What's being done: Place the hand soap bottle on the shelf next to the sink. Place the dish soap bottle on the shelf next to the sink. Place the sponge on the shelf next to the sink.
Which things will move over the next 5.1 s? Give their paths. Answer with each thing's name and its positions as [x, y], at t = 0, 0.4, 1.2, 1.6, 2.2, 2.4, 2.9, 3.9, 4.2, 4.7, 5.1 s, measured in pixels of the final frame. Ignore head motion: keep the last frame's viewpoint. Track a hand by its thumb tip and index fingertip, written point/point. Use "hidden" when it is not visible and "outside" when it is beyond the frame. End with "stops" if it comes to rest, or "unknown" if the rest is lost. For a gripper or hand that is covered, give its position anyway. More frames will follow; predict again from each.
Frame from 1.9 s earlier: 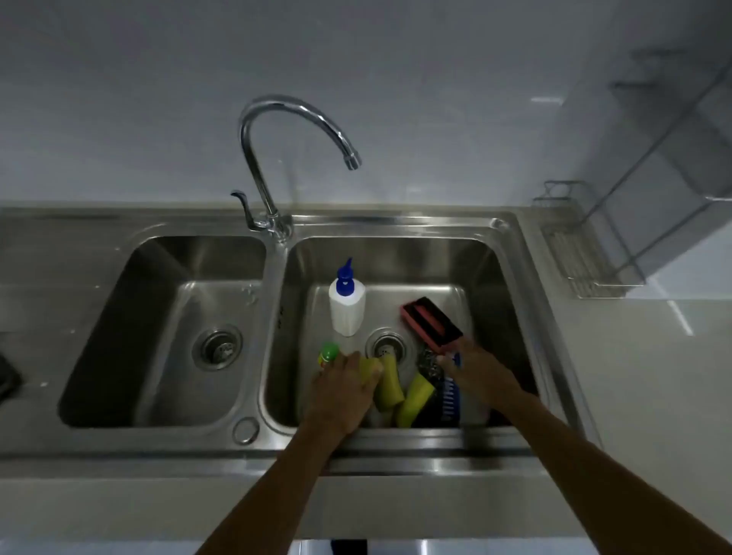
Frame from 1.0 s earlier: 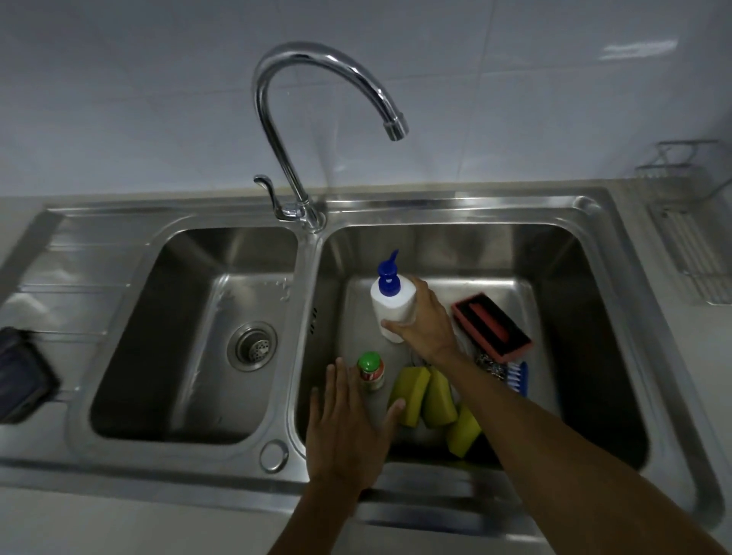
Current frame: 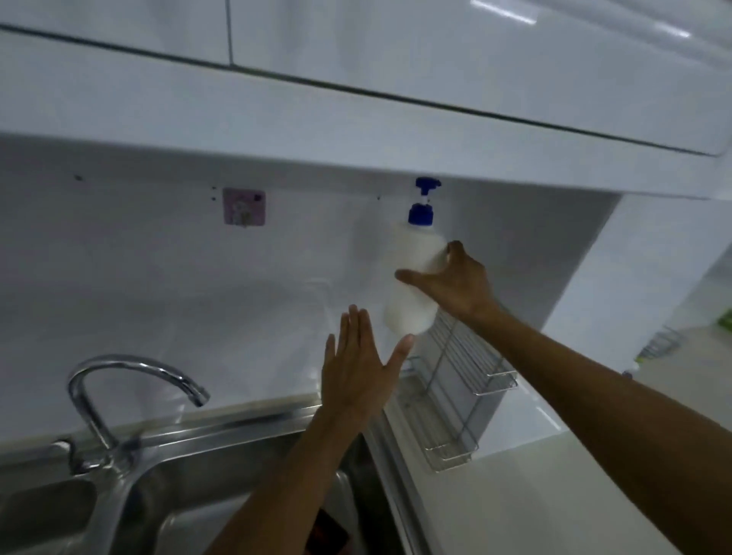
white soap bottle with blue pump: [414, 272] [446, 266] [444, 267] stops
yellow dish soap bottle with green cap: outside outside outside outside outside outside [392, 339] [446, 294] [450, 293] [448, 299] [448, 299]
left hand: [406, 340]/[358, 307] [450, 309]/[412, 295] [420, 310]/[392, 293] [260, 428]/[234, 401] outside outside [385, 385]/[345, 352] [456, 326]/[427, 318] [429, 342]/[395, 330] [260, 528]/[227, 509] outside
right hand: [395, 274]/[436, 252] [427, 272]/[469, 254] [426, 279]/[476, 256] [279, 449]/[294, 416] outside outside [378, 354]/[403, 330] [436, 306]/[457, 293] [436, 321]/[476, 301] [290, 550]/[309, 519] outside

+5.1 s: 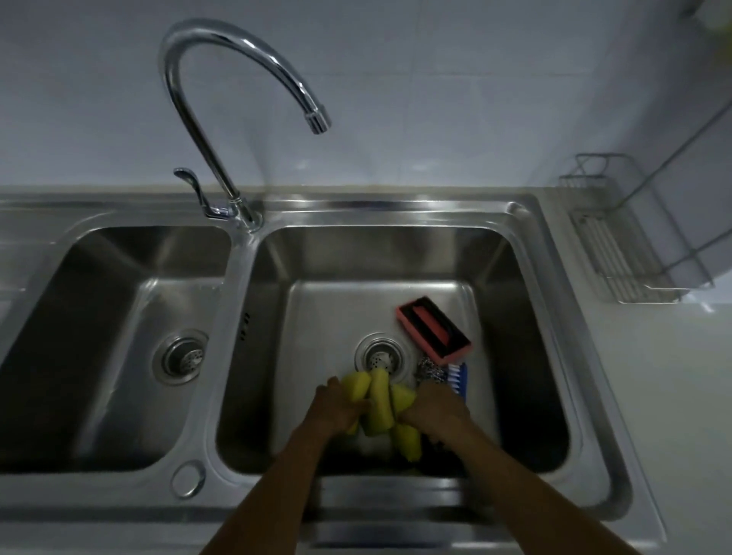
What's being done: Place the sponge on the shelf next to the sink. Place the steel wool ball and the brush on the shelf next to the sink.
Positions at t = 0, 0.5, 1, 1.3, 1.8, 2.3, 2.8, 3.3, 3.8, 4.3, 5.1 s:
bunch of yellow sponges: [381, 404] [363, 387] [374, 338] [470, 218] outside [684, 169] [628, 174] [622, 167] [629, 180] stops
steel wool scourer: [429, 372] [429, 372] [429, 372] [429, 372] [429, 372] [429, 372] [429, 372] [429, 372] [429, 372] [433, 400] [524, 361]
blue and white scrub brush: [456, 380] [456, 380] [456, 380] [456, 380] [456, 380] [456, 380] [456, 380] [456, 380] [456, 380] [455, 416] [550, 360]
left hand: [378, 403]/[337, 391] [376, 369]/[346, 372] [387, 310]/[364, 324] [435, 225]/[443, 224] outside/[688, 48] [668, 173]/[649, 184] [621, 173]/[604, 189] [633, 174]/[601, 175] [520, 194]/[495, 188] [420, 382]/[405, 375] [536, 354]/[522, 349]
right hand: [400, 414]/[414, 408] [368, 393]/[381, 384] [387, 319]/[405, 322] [444, 236]/[493, 204] outside [672, 169]/[658, 175] [649, 171]/[628, 183] [647, 163]/[639, 182] [638, 175]/[652, 170] [448, 384]/[454, 394] [553, 341]/[557, 349]

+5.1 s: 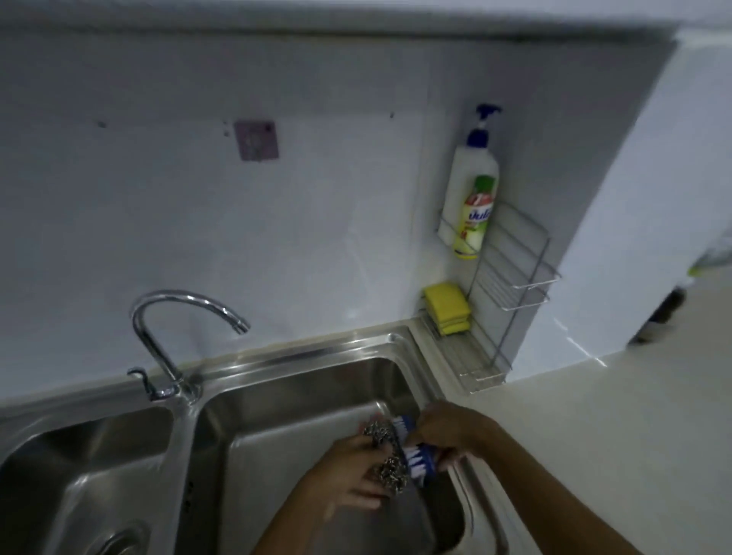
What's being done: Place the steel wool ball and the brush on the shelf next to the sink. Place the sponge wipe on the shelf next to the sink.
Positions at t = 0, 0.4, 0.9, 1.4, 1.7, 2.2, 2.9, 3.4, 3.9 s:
steel wool scourer: [387, 455] [507, 246] [511, 259] [503, 261] [500, 263] [497, 269] stops
blue and white scrub brush: [414, 450] [566, 236] [560, 246] [529, 251] [517, 252] [527, 270] stops
red scouring pad with black handle: [366, 438] [366, 438] [366, 438] [366, 438] [366, 438] [366, 438] [372, 438] [412, 347] [479, 353]
left hand: [398, 448]/[394, 447] [517, 243]/[506, 248] [523, 252]/[501, 262] [525, 270]/[500, 263] [521, 286]/[490, 254] [401, 335]/[377, 318] [371, 443]/[369, 440] [417, 377]/[413, 360] [464, 402]/[438, 373]
right hand: [409, 436]/[418, 441] [539, 239]/[550, 253] [539, 246]/[560, 242] [530, 246]/[534, 241] [539, 256]/[530, 247] [418, 342]/[422, 337] [382, 432]/[376, 435] [424, 334]/[423, 324] [483, 336]/[487, 341]

